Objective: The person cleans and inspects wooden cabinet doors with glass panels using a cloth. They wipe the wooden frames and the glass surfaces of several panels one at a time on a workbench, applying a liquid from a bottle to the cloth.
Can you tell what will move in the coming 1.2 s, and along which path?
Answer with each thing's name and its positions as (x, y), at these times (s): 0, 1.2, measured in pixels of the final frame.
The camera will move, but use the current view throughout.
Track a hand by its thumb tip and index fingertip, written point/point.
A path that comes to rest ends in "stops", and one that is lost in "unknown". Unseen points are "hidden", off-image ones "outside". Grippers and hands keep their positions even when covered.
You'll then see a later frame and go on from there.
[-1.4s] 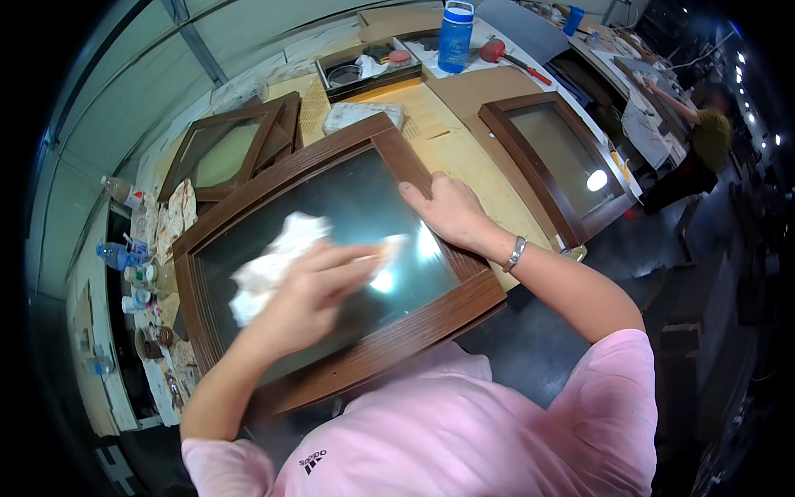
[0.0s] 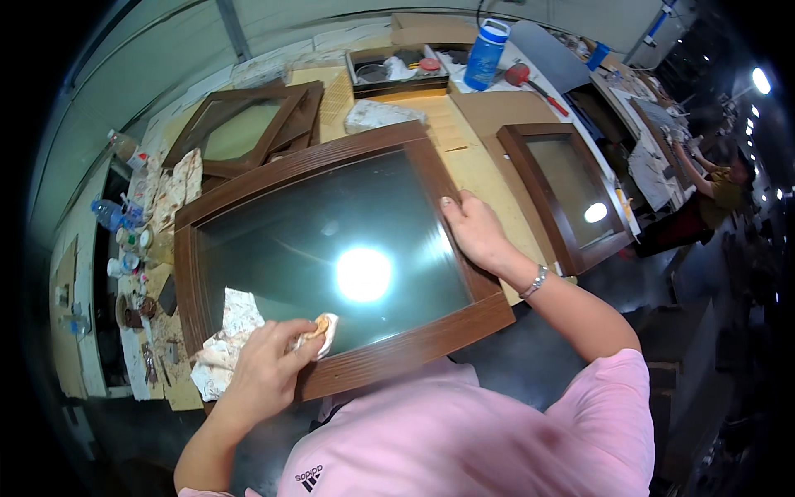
left hand: (294, 364)/(321, 342) (185, 353)/(190, 365)
right hand: (444, 201)/(457, 208) (422, 207)/(438, 216)

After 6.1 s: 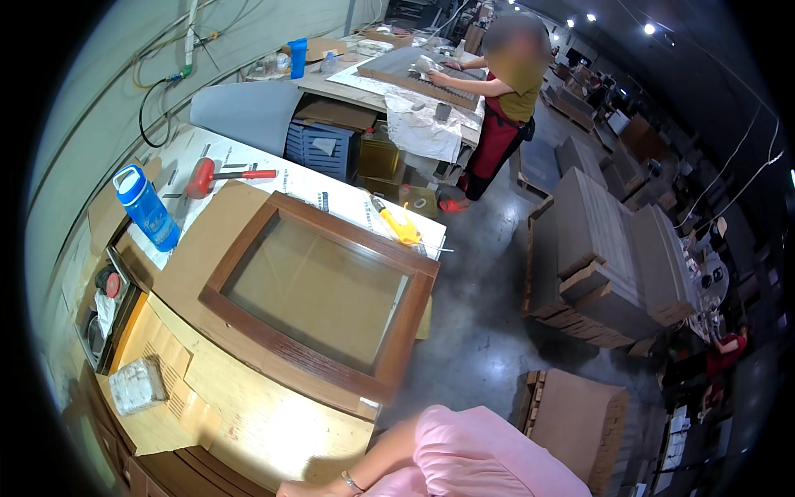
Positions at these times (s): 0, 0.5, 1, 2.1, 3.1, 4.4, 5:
right hand: outside outside outside (184, 396)/(179, 389) (193, 398)/(196, 395) (198, 402)/(194, 395) (192, 397)/(196, 394)

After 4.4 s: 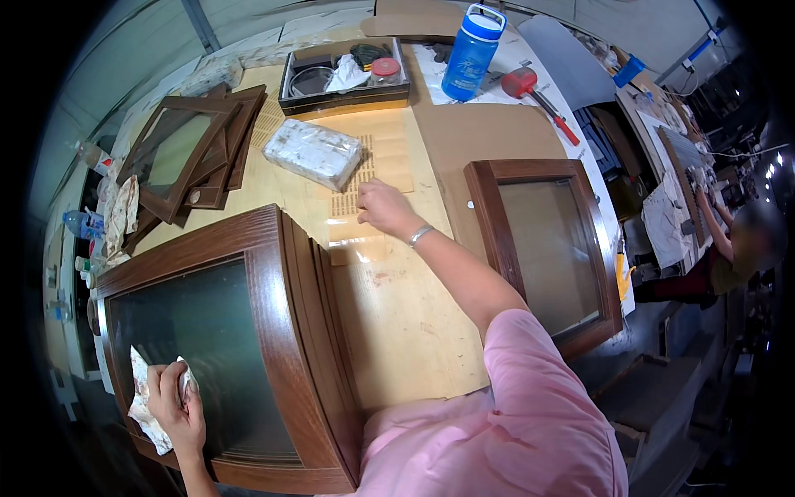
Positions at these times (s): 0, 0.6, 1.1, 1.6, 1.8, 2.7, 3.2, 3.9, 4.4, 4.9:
right hand: (361, 219)/(363, 212) (359, 210)/(365, 212) (359, 216)/(364, 214) (362, 220)/(361, 209) (360, 217)/(361, 207) (361, 210)/(362, 208) (361, 212)/(362, 211) (366, 205)/(363, 208) (364, 207)/(365, 209) (365, 199)/(367, 201)

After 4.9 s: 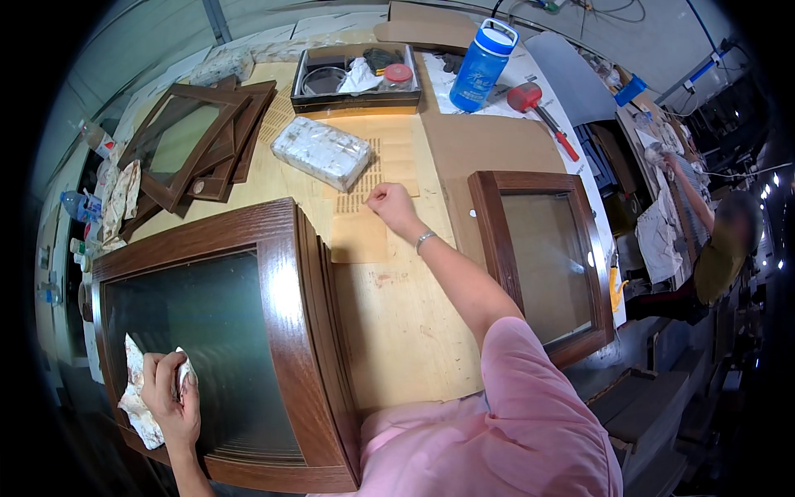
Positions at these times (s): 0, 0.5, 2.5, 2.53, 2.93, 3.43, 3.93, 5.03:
stained white cloth: (142, 391) (140, 393) (123, 429) (123, 429) (127, 432) (129, 434) (133, 434) (145, 431)
small clear sticker: (365, 203) (375, 199) hidden hidden hidden hidden hidden (101, 301)
left hand: (187, 375)/(179, 359) (187, 374)/(180, 360) (114, 417)/(111, 410) (115, 417)/(112, 411) (119, 418)/(116, 412) (121, 421)/(118, 415) (125, 421)/(123, 415) (137, 416)/(134, 411)
right hand: (369, 202)/(371, 204) (380, 200)/(380, 202) (119, 289)/(114, 294) (120, 291)/(115, 295) (126, 302)/(122, 304) (125, 299)/(125, 298) (125, 281)/(129, 282) (118, 250)/(122, 255)

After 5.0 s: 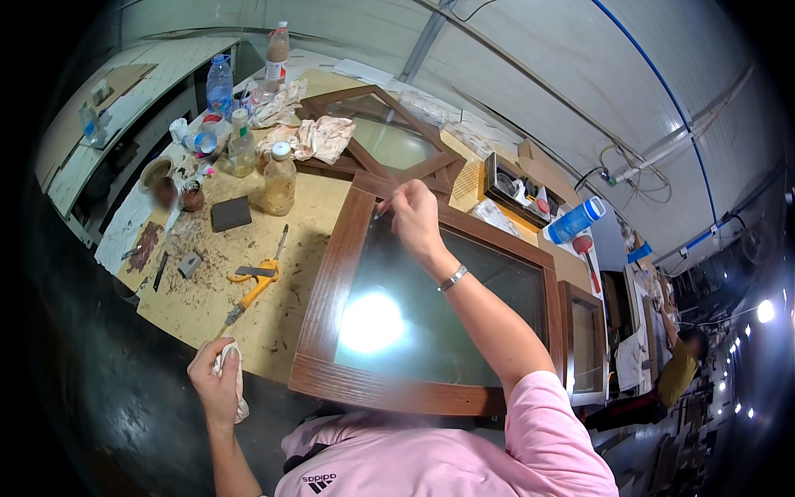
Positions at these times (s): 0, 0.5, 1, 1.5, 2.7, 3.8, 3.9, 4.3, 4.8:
stained white cloth: (232, 376) (239, 376) (245, 374) (248, 374) (262, 372) (262, 377) (262, 377) (254, 371) hidden
left hand: (231, 353)/(230, 344) (238, 353)/(237, 344) (245, 351)/(243, 342) (249, 352)/(247, 343) (264, 349)/(263, 341) (263, 352)/(262, 345) (263, 353)/(262, 346) (257, 346)/(257, 340) (284, 310)/(284, 308)
right hand: (395, 190)/(395, 197) (403, 192)/(399, 199) (386, 227)/(388, 213) (392, 211)/(389, 212) (388, 201)/(390, 198) (383, 217)/(384, 215) (380, 220)/(380, 217) (378, 231)/(378, 228) (343, 219)/(347, 218)

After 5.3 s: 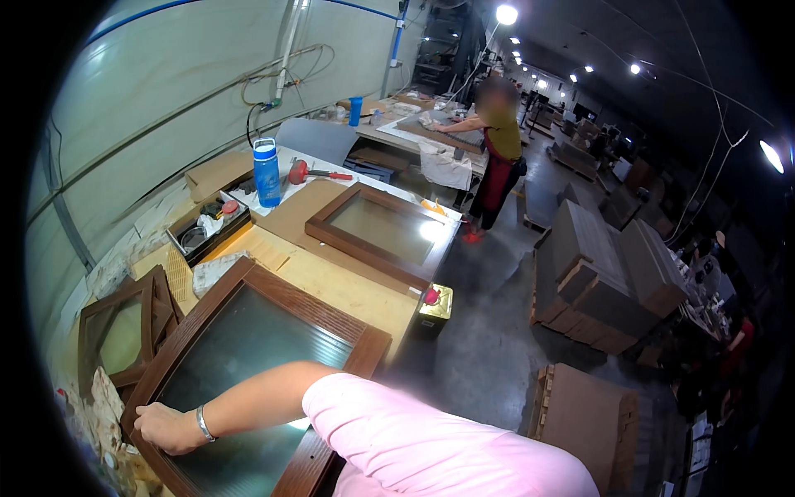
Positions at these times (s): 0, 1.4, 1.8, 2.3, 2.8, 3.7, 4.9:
stained white cloth: hidden hidden outside outside outside outside (326, 304)
wooden cabinet door with glass panel: (248, 381) (248, 381) (248, 381) (248, 381) (248, 381) (268, 390) (364, 236)
left hand: outside outside outside outside outside outside (289, 246)/(296, 256)
right hand: (161, 442)/(160, 440) (174, 463)/(174, 455) (186, 422)/(168, 429) (169, 410)/(149, 419) (196, 383)/(181, 388) (289, 273)/(305, 266) (436, 224)/(436, 227)

